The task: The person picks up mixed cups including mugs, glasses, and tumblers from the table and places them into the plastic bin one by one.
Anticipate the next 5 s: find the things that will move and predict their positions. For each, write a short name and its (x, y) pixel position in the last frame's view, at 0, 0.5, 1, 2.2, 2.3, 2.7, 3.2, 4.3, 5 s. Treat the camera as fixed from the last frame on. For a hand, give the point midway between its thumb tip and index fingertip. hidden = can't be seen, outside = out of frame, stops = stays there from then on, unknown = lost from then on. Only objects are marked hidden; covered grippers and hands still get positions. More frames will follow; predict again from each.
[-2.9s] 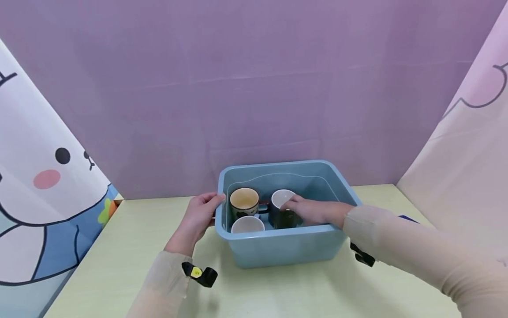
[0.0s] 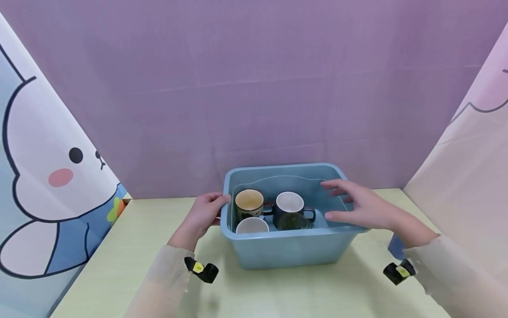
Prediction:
right hand: (323, 200) (336, 199) (350, 198) (379, 202) (381, 203) (389, 203) (401, 203) (412, 210) (413, 216)

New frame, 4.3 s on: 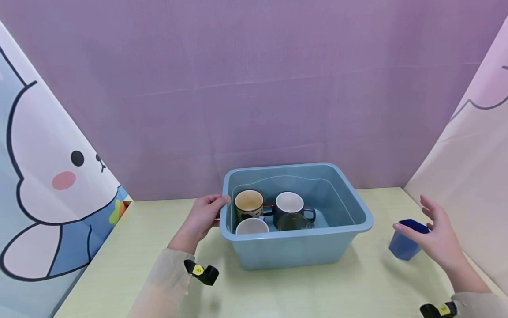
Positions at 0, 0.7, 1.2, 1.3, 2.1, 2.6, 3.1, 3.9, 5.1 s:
blue faceted plastic cup: (407, 240) (407, 240) (407, 240) (407, 240) (408, 240) (407, 239) (405, 234) (403, 223) (399, 209)
right hand: (411, 209) (413, 214) (409, 216) (408, 217) (406, 224) (406, 222) (404, 218) (401, 207) (394, 195)

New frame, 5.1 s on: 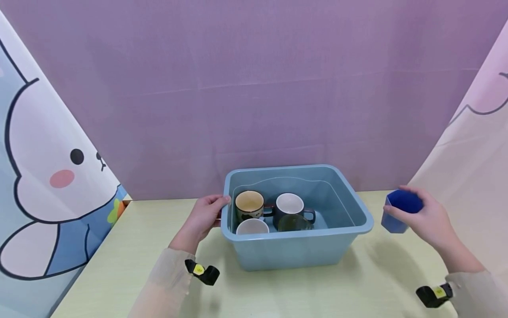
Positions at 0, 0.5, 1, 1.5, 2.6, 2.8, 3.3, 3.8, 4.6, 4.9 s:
blue faceted plastic cup: (401, 211) (397, 205) (394, 199) (393, 194) (383, 185) (376, 185) (367, 185) (354, 187) (340, 194) (335, 196)
right hand: (394, 197) (390, 191) (386, 185) (384, 179) (377, 167) (371, 167) (361, 168) (347, 173) (333, 183) (329, 186)

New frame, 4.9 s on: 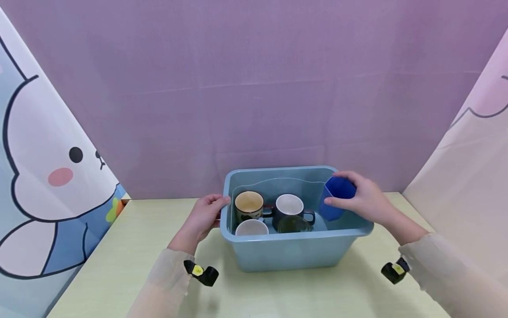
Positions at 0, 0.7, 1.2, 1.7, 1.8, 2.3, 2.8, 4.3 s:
blue faceted plastic cup: (336, 198) (328, 201) (323, 202) (319, 203) (318, 204) (317, 208) (316, 210) (316, 218)
right hand: (329, 187) (321, 191) (315, 193) (310, 194) (310, 195) (308, 198) (308, 200) (311, 218)

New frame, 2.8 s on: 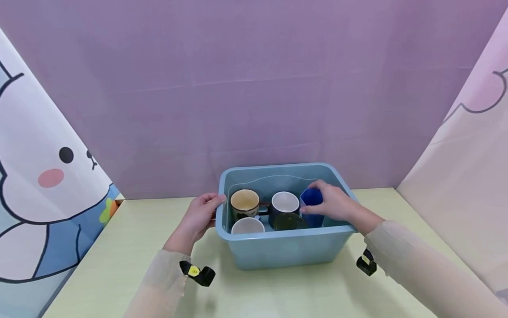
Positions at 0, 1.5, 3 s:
right hand: (304, 198) (307, 215) (307, 216)

